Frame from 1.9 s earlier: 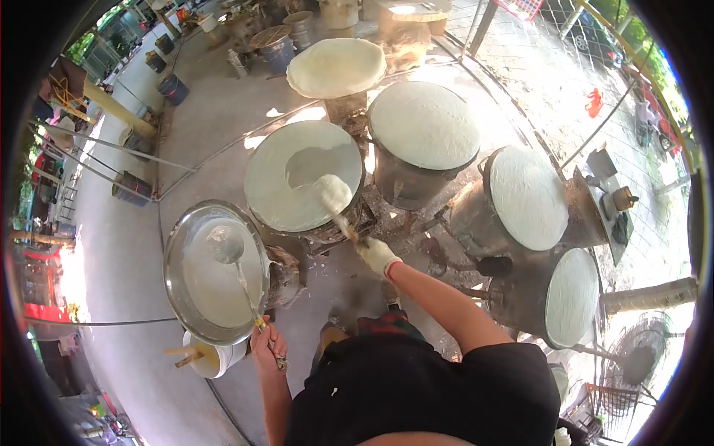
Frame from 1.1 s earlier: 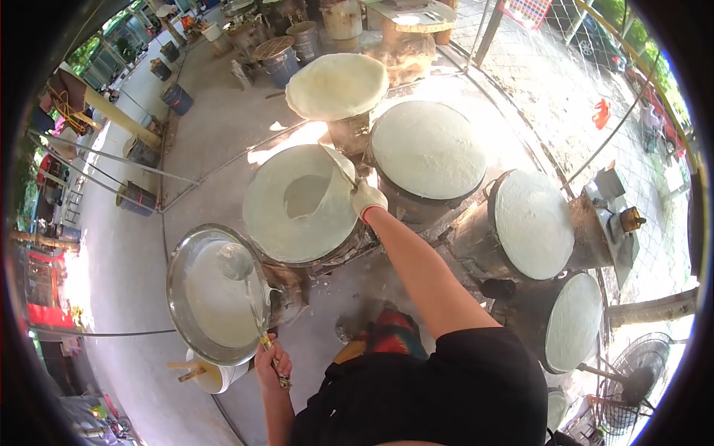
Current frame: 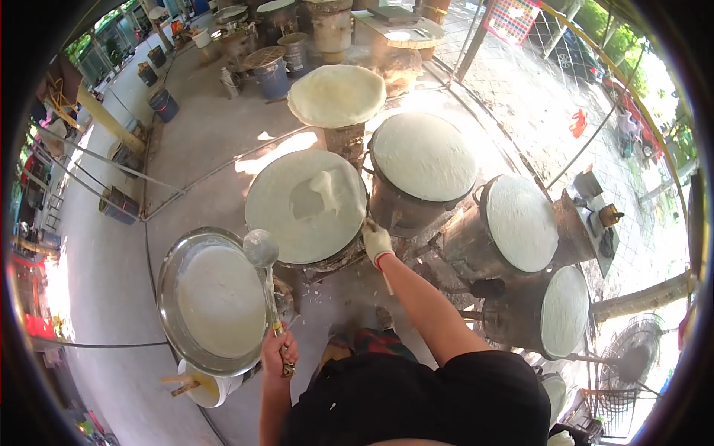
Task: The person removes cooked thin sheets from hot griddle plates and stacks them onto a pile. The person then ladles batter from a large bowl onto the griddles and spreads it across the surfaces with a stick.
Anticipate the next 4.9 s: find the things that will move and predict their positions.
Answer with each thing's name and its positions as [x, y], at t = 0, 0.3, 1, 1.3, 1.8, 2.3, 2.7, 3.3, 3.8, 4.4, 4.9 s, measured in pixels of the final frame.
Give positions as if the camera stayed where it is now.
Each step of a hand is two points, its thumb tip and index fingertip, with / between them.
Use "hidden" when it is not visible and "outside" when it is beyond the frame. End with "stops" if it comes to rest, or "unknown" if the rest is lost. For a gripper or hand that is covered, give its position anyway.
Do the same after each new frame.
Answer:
metal ladle: [269, 279] [282, 274] [298, 274] [297, 249] [279, 272] [410, 363] [497, 429] [500, 444] outside [497, 434] [515, 437]
long wooden spreading stick: [370, 229] [365, 194] [348, 205] [370, 243] [340, 276] [479, 403] outside outside outside hidden outside
thin round cooked sheet: [554, 396] [554, 396] [554, 396] [554, 396] [554, 396] [554, 396] [554, 396] outside outside outside outside
left hand: [282, 335]/[285, 325] [301, 328]/[302, 318] [322, 310]/[323, 311] [322, 278]/[321, 282] [286, 310]/[289, 314] [383, 385]/[384, 384] [471, 445]/[471, 444] outside outside [478, 442]/[478, 442] outside
right hand: [363, 228]/[363, 224] [365, 203]/[364, 201] [356, 211]/[353, 210] [372, 256]/[371, 255] [342, 284]/[340, 274] [476, 401]/[476, 398] outside outside outside unknown

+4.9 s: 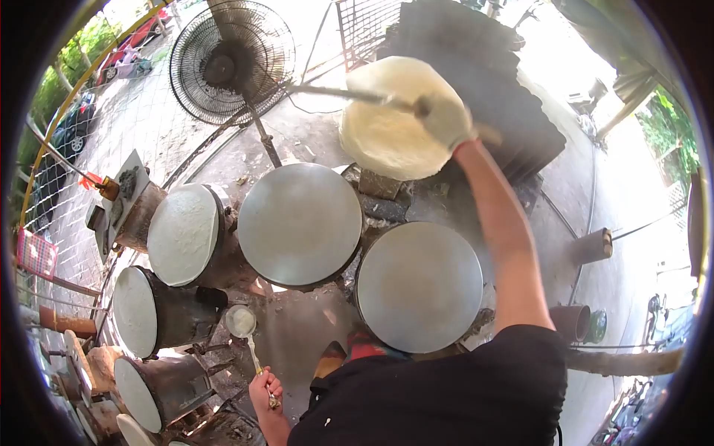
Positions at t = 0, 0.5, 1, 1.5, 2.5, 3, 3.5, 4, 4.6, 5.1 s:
metal ladle: [251, 343] [235, 364] outside outside outside outside [379, 432] [468, 312] [445, 264] [426, 251]
long wooden spreading stick: [396, 104] [346, 170] outside outside outside outside [396, 397] [473, 349] [463, 331] [444, 319]
thin round cooked sheet: [399, 117] [394, 131] stops
left hand: [264, 371]/[267, 368] [255, 390]/[257, 386] outside outside outside outside [378, 445]/outside [442, 360]/[438, 356] [406, 290]/[409, 282] [386, 277]/[386, 268]
right hand: [424, 110]/[423, 111] [366, 186]/[366, 178] [267, 445]/[261, 442] outside outside outside [425, 411]/[417, 397] [470, 360]/[473, 350] [459, 341]/[461, 334] [441, 326]/[446, 320]

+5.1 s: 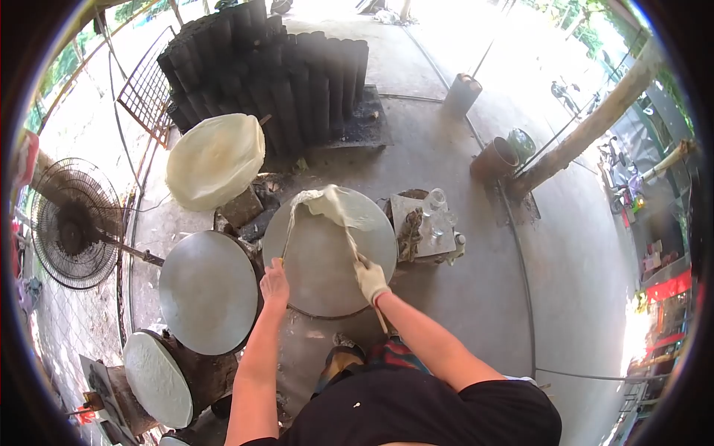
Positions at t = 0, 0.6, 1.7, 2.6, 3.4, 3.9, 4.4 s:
metal ladle: [291, 223] [278, 251] [257, 298] [341, 322] [278, 376] [265, 439] [321, 420]
long wooden spreading stick: [358, 256] [348, 246] [329, 243] [355, 265] [333, 340] [355, 347] [385, 332]
left hand: [282, 270]/[276, 264] [253, 306]/[256, 285] [298, 332]/[297, 336] [378, 368]/[372, 371] [324, 421]/[322, 422] outside [364, 444]/[359, 439]
right hand: [360, 264]/[362, 256] [350, 255]/[348, 250] [347, 243]/[343, 243] [376, 254]/[375, 257] [340, 355]/[337, 350] [350, 353]/[347, 350] [394, 343]/[390, 341]

